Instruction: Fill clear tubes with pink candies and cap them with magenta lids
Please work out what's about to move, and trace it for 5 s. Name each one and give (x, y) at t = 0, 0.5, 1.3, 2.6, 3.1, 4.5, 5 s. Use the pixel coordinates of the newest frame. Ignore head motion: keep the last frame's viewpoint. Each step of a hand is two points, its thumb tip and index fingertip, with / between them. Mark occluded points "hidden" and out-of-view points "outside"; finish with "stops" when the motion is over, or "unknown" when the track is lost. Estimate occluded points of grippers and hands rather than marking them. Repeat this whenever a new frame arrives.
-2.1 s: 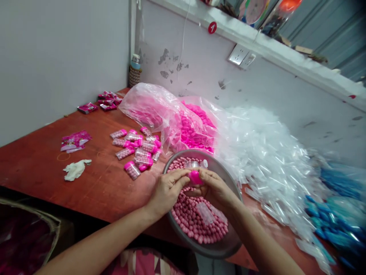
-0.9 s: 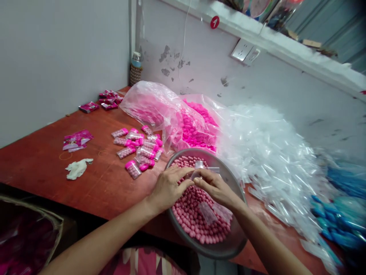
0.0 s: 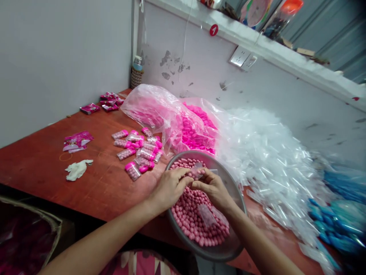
clear plastic tube: (196, 174) (197, 174) (188, 175) (186, 175) (194, 182) hidden hidden
magenta flip lid: hidden hidden hidden (196, 171) (199, 180) hidden hidden
clear plastic tube: hidden hidden hidden hidden hidden (202, 167) (189, 172)
left hand: (191, 177)/(197, 175) (194, 177)/(200, 177) (193, 176)/(197, 172) (189, 172)/(195, 167) (194, 181)/(201, 174) (192, 177)/(194, 171) (185, 172)/(191, 169)
right hand: (192, 184)/(195, 177) (202, 182)/(197, 177) (186, 143)/(184, 143) (207, 185)/(201, 171) (202, 179)/(191, 176) (200, 164)/(198, 157) (193, 174)/(187, 176)

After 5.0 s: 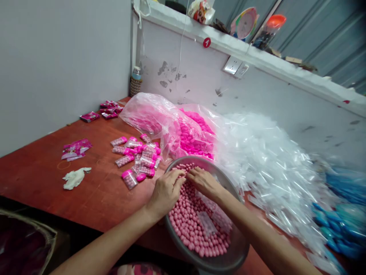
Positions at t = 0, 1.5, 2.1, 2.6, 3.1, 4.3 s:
magenta flip lid: hidden hidden hidden (193, 149) (200, 165) (193, 182)
left hand: (182, 177)/(188, 174) (190, 178)/(195, 177) (187, 178)/(193, 177) (184, 172)/(189, 168) (187, 176)/(193, 170) (187, 181)/(194, 179)
right hand: (191, 180)/(186, 181) (200, 154)/(197, 157) (184, 139)/(185, 139) (195, 147)/(191, 145) (204, 168)/(200, 161) (195, 184)/(193, 171)

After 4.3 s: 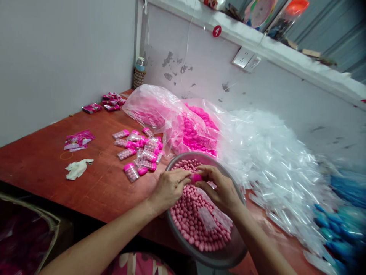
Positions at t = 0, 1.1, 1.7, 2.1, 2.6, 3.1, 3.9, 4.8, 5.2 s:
clear plastic tube: hidden hidden hidden (204, 179) (180, 179) (194, 173) (195, 177) (192, 172) (192, 173)
left hand: (190, 177)/(197, 175) (166, 148)/(166, 137) (188, 174)/(192, 168) (184, 171)/(189, 166) (178, 166)/(184, 159) (194, 176)/(200, 174) (193, 177)/(199, 175) (190, 176)/(197, 174) (189, 175)/(195, 171)
right hand: (198, 180)/(197, 167) (221, 176)/(213, 170) (211, 176)/(207, 170) (207, 178)/(203, 173) (181, 183)/(179, 184) (195, 183)/(197, 174) (211, 178)/(207, 178) unknown

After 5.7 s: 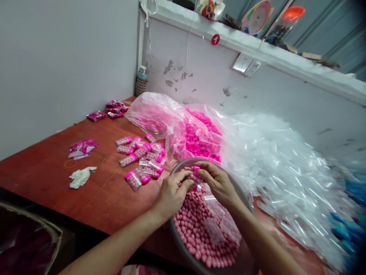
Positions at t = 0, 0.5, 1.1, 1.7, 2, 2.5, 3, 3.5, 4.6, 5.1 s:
clear plastic tube: (192, 179) (193, 184) (192, 188) (194, 188) (192, 190) hidden hidden hidden hidden hidden
magenta flip lid: (197, 171) (200, 182) (197, 187) (202, 185) (197, 188) hidden hidden hidden hidden hidden
candy tube with magenta lid: (134, 180) (134, 180) (134, 180) (134, 180) (134, 180) (134, 180) (134, 180) (130, 177) (127, 184) (127, 184)
left hand: (191, 180)/(197, 174) (192, 184)/(198, 178) (191, 189)/(200, 183) (193, 185)/(199, 178) (190, 186)/(198, 181) (169, 166)/(171, 157) (153, 172)/(155, 161) (153, 179)/(158, 170) (162, 150)/(159, 134) (157, 122)/(143, 113)
right hand: (198, 171)/(194, 166) (203, 186)/(195, 177) (202, 192)/(193, 183) (210, 180)/(200, 175) (202, 188)/(196, 183) (200, 210)/(195, 196) (203, 207)/(202, 202) (205, 211)/(200, 210) (205, 195)/(201, 194) (173, 126)/(182, 105)

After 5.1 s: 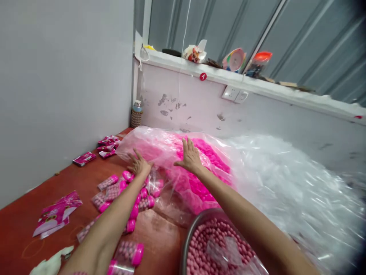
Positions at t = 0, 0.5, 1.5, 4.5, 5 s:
clear plastic bag of magenta lids: (180, 164) (193, 164) (213, 173) (190, 169) (183, 171)
left hand: (155, 160)/(140, 150) (178, 133)/(181, 136) (162, 184)/(154, 192) (167, 157)/(171, 144) (166, 141)/(158, 137)
right hand: (175, 164)/(182, 140) (207, 137)/(208, 140) (267, 152)/(272, 152) (228, 155)/(227, 144) (227, 157)/(225, 151)

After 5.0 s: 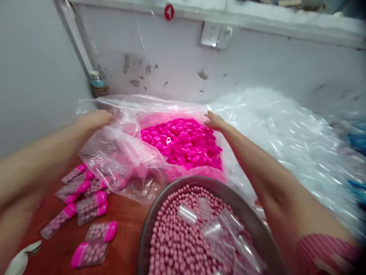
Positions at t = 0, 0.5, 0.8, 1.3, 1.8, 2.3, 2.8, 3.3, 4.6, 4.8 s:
clear plastic tube: (187, 215) (187, 215) (185, 214) (179, 225) (182, 224) (182, 217) (185, 224) (170, 218) (168, 236) (167, 240)
left hand: (125, 114)/(119, 113) (151, 178)/(163, 165) (172, 239)/(187, 224) (149, 267)/(150, 219) (145, 240)/(163, 213) (183, 241)/(191, 223) (178, 237)/(186, 222) (169, 230)/(172, 210) (163, 245)/(173, 229) (165, 247)/(174, 230)
right hand: (206, 120)/(204, 114) (210, 221)/(205, 221) (186, 230)/(188, 222) (184, 241)/(183, 250) (183, 251)/(182, 239) (188, 243)/(185, 214) (198, 255)/(201, 247) (184, 134)/(188, 138) (176, 255)/(179, 250) (174, 258)/(175, 251)

